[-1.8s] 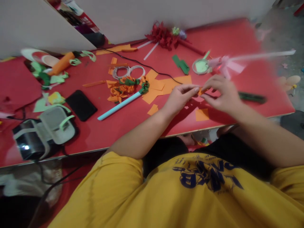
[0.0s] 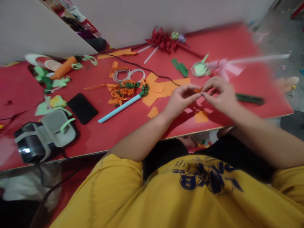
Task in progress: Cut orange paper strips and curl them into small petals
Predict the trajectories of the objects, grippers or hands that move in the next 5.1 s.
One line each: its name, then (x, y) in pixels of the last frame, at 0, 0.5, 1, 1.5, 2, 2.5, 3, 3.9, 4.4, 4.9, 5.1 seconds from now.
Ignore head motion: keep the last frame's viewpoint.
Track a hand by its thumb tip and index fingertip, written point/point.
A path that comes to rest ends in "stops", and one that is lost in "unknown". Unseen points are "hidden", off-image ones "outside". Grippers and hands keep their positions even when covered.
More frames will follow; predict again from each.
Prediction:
left hand: (204, 94)/(200, 90) (200, 92)/(198, 91) (200, 90)/(197, 92) (201, 90)/(199, 93) (202, 90)/(199, 94) (199, 88)/(197, 92) (202, 90)/(194, 92) (200, 89)/(199, 85) (201, 94)/(196, 89) stops
right hand: (199, 93)/(202, 94) (197, 93)/(203, 89) (196, 93)/(203, 88) (196, 92)/(202, 88) (196, 92)/(201, 87) (195, 94)/(203, 88) (198, 94)/(202, 92) (201, 91)/(199, 92) (198, 93)/(199, 92) (197, 93)/(205, 87) (197, 92)/(205, 85)

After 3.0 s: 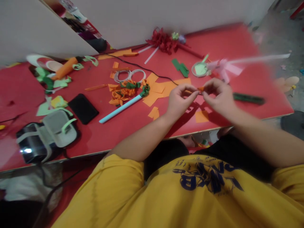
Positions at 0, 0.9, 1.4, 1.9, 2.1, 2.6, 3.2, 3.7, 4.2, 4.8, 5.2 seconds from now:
left hand: (203, 90)/(194, 92) (200, 89)/(199, 85) (201, 94)/(197, 89) (200, 93)/(196, 89) (200, 92)/(196, 88) (200, 90)/(197, 87) (201, 91)/(195, 89) (198, 88)/(195, 84) (199, 89)/(196, 86) stops
right hand: (198, 94)/(203, 92) (202, 91)/(199, 92) (199, 93)/(200, 92) (197, 93)/(205, 87) (197, 92)/(205, 85) (196, 92)/(206, 86) (197, 91)/(204, 87) (199, 88)/(204, 84) (203, 86)/(208, 82) (203, 88)/(206, 85) (200, 90)/(205, 87)

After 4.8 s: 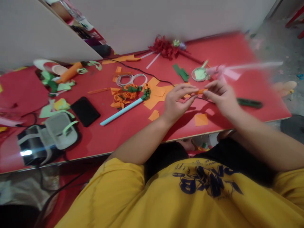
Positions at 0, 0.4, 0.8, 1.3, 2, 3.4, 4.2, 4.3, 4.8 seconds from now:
right hand: (202, 92)/(206, 89) (199, 94)/(205, 92) (201, 97)/(204, 96) (200, 97)/(204, 95) (197, 99)/(202, 95) (205, 99)/(204, 99) (202, 99)/(205, 96) stops

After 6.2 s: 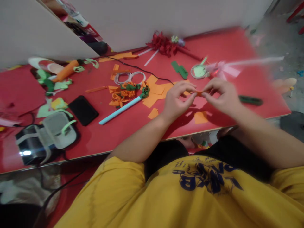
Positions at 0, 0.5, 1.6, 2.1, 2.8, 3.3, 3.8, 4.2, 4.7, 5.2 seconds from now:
small orange paper piece: (199, 94) (199, 91) (200, 91) (200, 88) (200, 91) (201, 92) (199, 90) (198, 91) (199, 91) (199, 87)
right hand: (200, 95)/(203, 95) (199, 94)/(204, 93) (199, 91)/(204, 87) (200, 90)/(205, 84) (200, 91)/(201, 82) (201, 90)/(204, 80) (199, 91)/(204, 82) (200, 91)/(201, 93) stops

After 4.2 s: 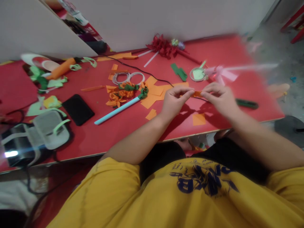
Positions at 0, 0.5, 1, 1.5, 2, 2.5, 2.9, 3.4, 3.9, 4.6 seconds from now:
left hand: (195, 91)/(193, 92) (196, 91)/(194, 93) (194, 93)/(194, 91) (193, 88)/(192, 87) (193, 89)/(191, 83) (194, 90)/(193, 88) (194, 92)/(193, 88) (190, 89)/(190, 86) (191, 92)/(190, 87) (196, 95)/(193, 94)
right hand: (198, 94)/(200, 96) (199, 94)/(202, 92) (198, 93)/(202, 94) (198, 91)/(199, 91) (198, 93)/(199, 90) (198, 92)/(200, 91) (199, 92)/(201, 90) (200, 93)/(204, 90) (199, 94)/(201, 89) (199, 95)/(203, 92)

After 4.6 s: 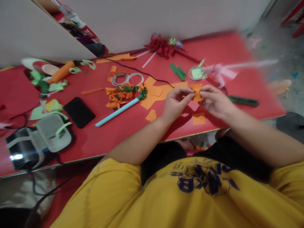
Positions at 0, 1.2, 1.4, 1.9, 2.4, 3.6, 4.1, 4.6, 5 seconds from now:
small orange paper piece: (197, 92) (193, 86) (191, 87) (190, 102) (187, 101) (188, 99) stops
left hand: (195, 94)/(192, 93) (192, 91)/(186, 87) (191, 91)/(187, 86) (188, 105)/(185, 99) (188, 104)/(187, 101) (187, 104)/(185, 95) unknown
right hand: (198, 94)/(202, 91) (194, 90)/(198, 84) (190, 93)/(194, 88) (189, 106)/(192, 101) (189, 105)/(191, 102) (192, 103)/(191, 99) (191, 103)/(190, 102) (191, 102)/(190, 100) (192, 96)/(193, 91)

